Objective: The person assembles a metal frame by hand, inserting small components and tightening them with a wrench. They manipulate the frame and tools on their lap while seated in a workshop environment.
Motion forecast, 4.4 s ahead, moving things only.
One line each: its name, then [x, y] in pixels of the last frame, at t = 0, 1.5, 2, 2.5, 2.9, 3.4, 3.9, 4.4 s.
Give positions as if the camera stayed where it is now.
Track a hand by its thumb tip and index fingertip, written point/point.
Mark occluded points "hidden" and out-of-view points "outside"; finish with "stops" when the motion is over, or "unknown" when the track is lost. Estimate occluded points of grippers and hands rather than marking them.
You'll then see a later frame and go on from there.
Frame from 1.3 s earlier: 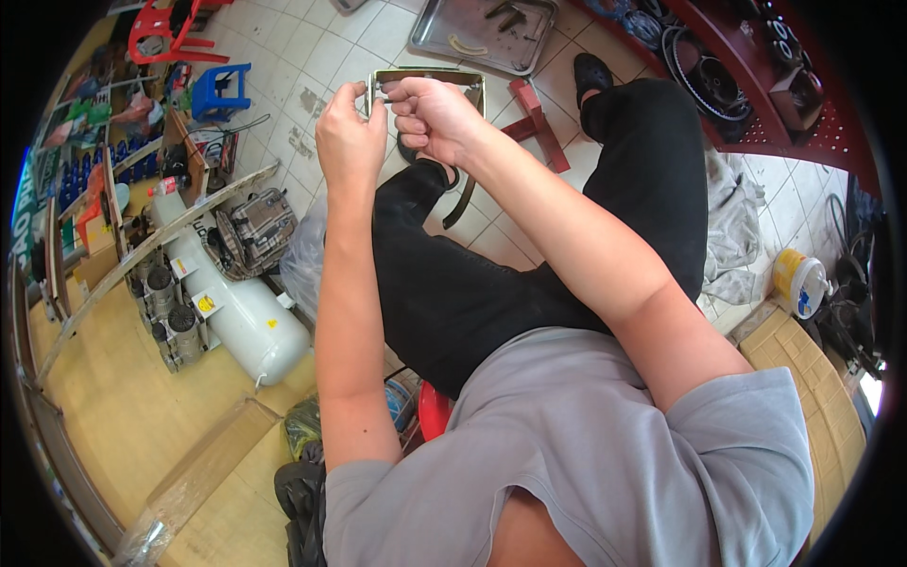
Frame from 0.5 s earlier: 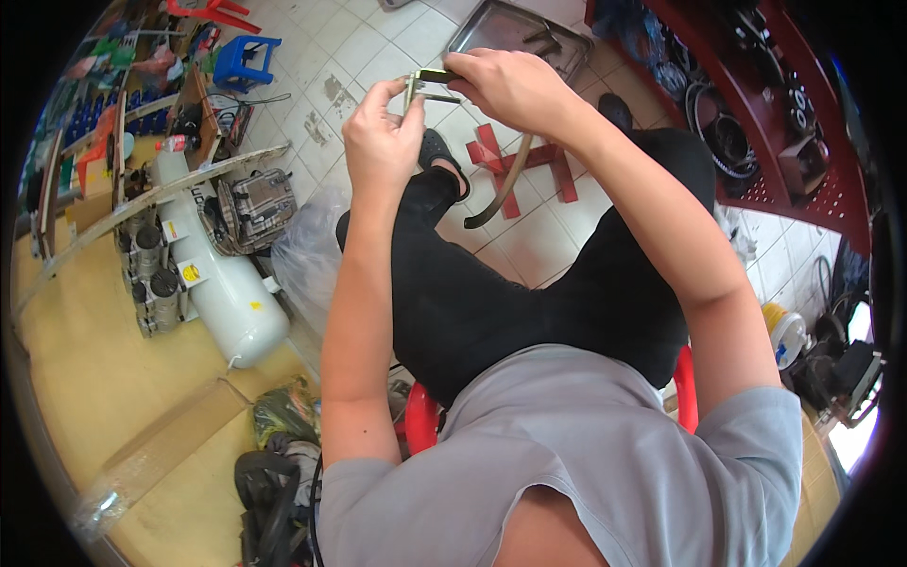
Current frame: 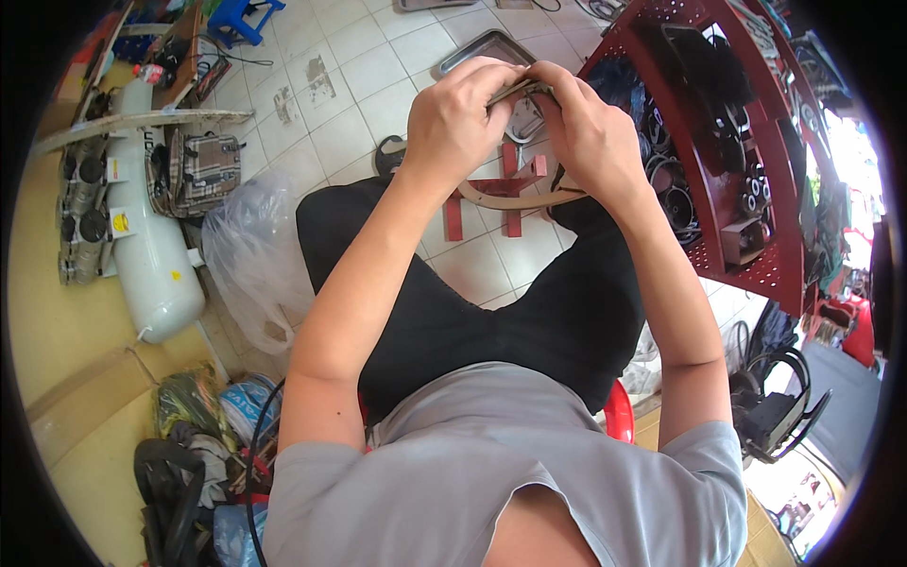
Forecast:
metal frame with curved arms: [524, 102] [513, 89] [512, 89] [525, 99] [534, 108] [531, 108] [537, 120] [552, 149]
left hand: [508, 92]/[513, 77] [509, 78]/[497, 63] [516, 87]/[499, 70] [510, 100]/[505, 79] [518, 110]/[516, 95] [518, 106]/[516, 92] [528, 122]/[523, 109] [540, 147]/[535, 133]
right hand: [546, 99]/[536, 69] [538, 79]/[523, 50] unknown

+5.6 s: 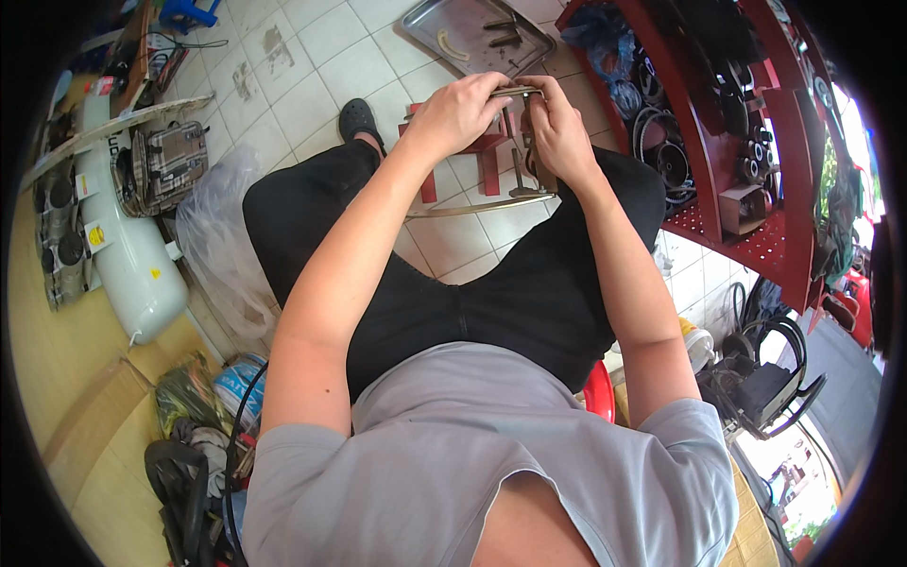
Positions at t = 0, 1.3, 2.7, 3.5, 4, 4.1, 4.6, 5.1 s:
metal frame with curved arms: [527, 113] [512, 94] [511, 96] [512, 96] [498, 91] [495, 88] [493, 83] [496, 77]
left hand: [508, 100]/[504, 86] [511, 99]/[517, 101] [460, 121]/[457, 106] [493, 108]/[503, 76] [479, 100]/[485, 82] [478, 95]/[483, 76] [485, 91]/[486, 72] [482, 87]/[486, 66]
right hand: [536, 97]/[525, 82] [519, 109]/[526, 79] [538, 100]/[533, 71] [523, 104]/[529, 77] [504, 104]/[522, 95] [505, 99]/[521, 90] [498, 90]/[519, 85] [500, 83]/[522, 80]

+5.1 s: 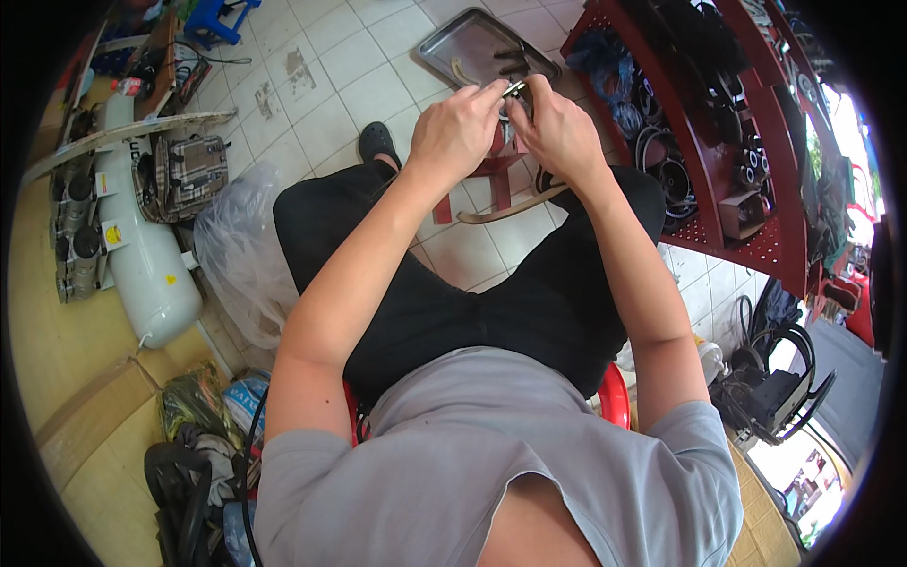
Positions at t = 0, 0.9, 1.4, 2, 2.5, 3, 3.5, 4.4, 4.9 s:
metal frame with curved arms: [512, 95] [513, 93] [514, 94] [512, 97] [514, 98] [514, 103] [512, 100] [529, 133] [510, 141]
left hand: [500, 103]/[503, 85] [500, 106]/[506, 82] [503, 106]/[503, 85] [501, 109]/[504, 86] [504, 111]/[506, 84] [503, 94]/[503, 97] [499, 87]/[501, 85] [421, 121]/[432, 136] [496, 130]/[516, 109]
right hand: [516, 100]/[535, 98] [520, 99]/[538, 94] [519, 103]/[539, 97] [521, 104]/[537, 101] [523, 98]/[537, 98] [521, 108]/[537, 102] [523, 106]/[535, 87] [542, 156]/[545, 127] [546, 200]/[540, 193]

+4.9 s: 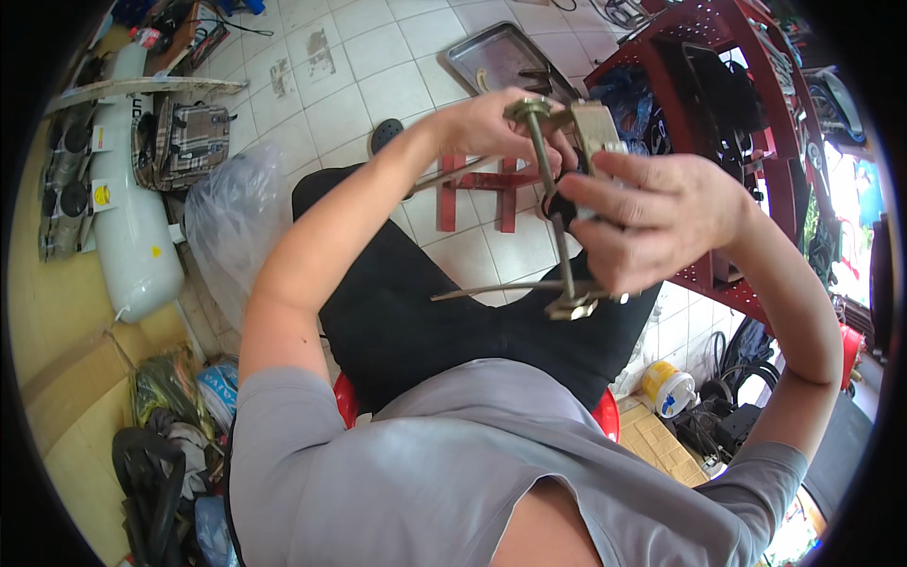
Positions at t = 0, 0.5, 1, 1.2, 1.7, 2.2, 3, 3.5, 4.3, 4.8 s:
metal frame with curved arms: [574, 177] [576, 157] [577, 63] [561, 63] [530, 76] [482, 104] [507, 110] [506, 111] [478, 99] [488, 100]
left hand: [557, 163]/[573, 144] [553, 182]/[553, 50] [520, 24]/outside [510, 11]/outside [512, 54]/[493, 34] [461, 87]/[451, 74] [475, 88]/[465, 67] [471, 91]/[461, 69] [467, 89]/[458, 61] [464, 93]/[456, 66]
right hand: [604, 241]/[605, 235] [635, 196]/[625, 214] [585, 143]/[563, 102] [536, 105]/[538, 110] [523, 136]/[527, 133] [510, 162]/[516, 154] [523, 155]/[523, 142] stops

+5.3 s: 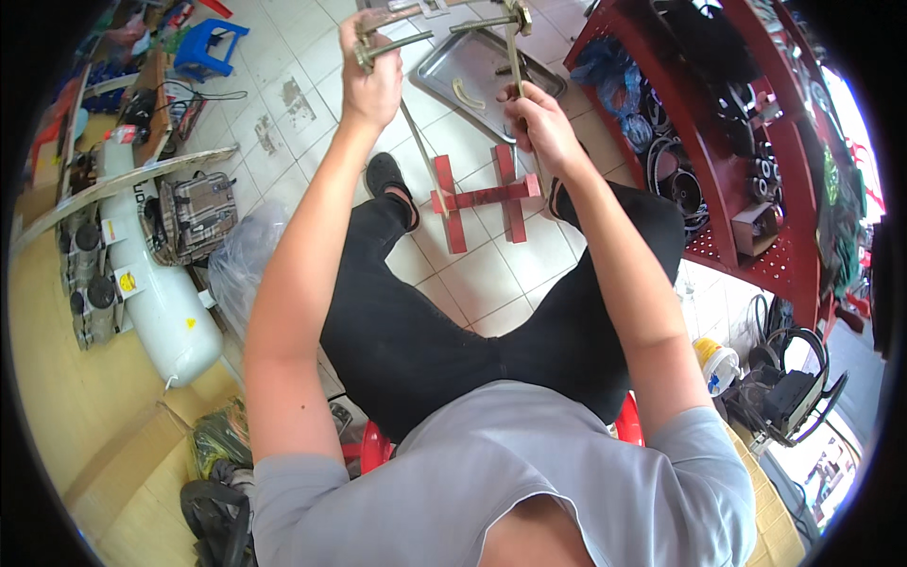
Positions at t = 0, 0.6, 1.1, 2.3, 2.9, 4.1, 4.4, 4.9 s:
metal frame with curved arms: [442, 23] [431, 113] [392, 74] [376, 96] [372, 64] [367, 41] [348, 43] [346, 45]
left hand: [394, 48]/[376, 18] [385, 143]/[392, 134] [358, 119]/[361, 114] [348, 124]/[349, 118] [342, 84]/[334, 71] [342, 59]/[321, 49] [328, 66]/[305, 57] [334, 70]/[307, 59]
right hand: [507, 106]/[500, 104] [516, 168]/[517, 185] [505, 124]/[497, 123] [451, 117]/[456, 132] [421, 68]/[425, 55] [393, 30]/[397, 42] [378, 32]/[381, 40] [382, 39]/[375, 37]

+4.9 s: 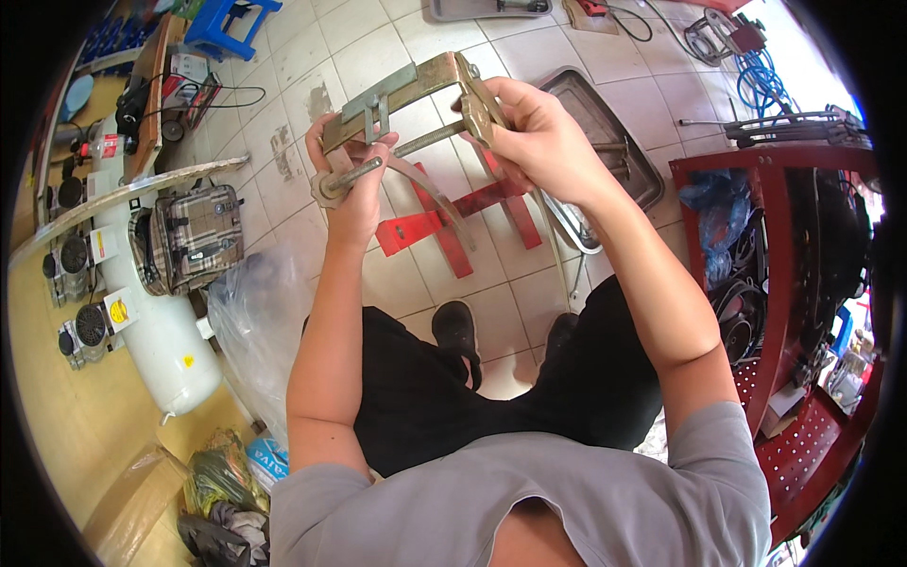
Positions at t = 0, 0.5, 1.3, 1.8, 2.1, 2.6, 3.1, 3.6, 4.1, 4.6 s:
metal frame with curved arms: [405, 111] [428, 138] [440, 208] [436, 207] [433, 197] [449, 178] [428, 217] [467, 232] [457, 234] [442, 199]
small steel wrench: [578, 278] [578, 278] [578, 278] [578, 278] [578, 278] [578, 278] [578, 278] [578, 278] [578, 278] [530, 263]
left hand: [379, 147]/[335, 115] [409, 202]/[361, 118] [410, 168]/[414, 179] [411, 160]/[412, 179] [396, 143]/[416, 161] [426, 185]/[447, 143] [412, 220]/[423, 187] [422, 232]/[420, 222] [428, 217]/[422, 224] [407, 160]/[403, 184]
right hand: [475, 125]/[460, 109] [476, 170]/[457, 126] [458, 229]/[435, 192] [452, 232]/[434, 190] [455, 224]/[435, 185] [479, 207]/[460, 168] [465, 241]/[447, 207] [543, 188]/[523, 160] [577, 277]/[582, 279] [563, 274]/[568, 271]

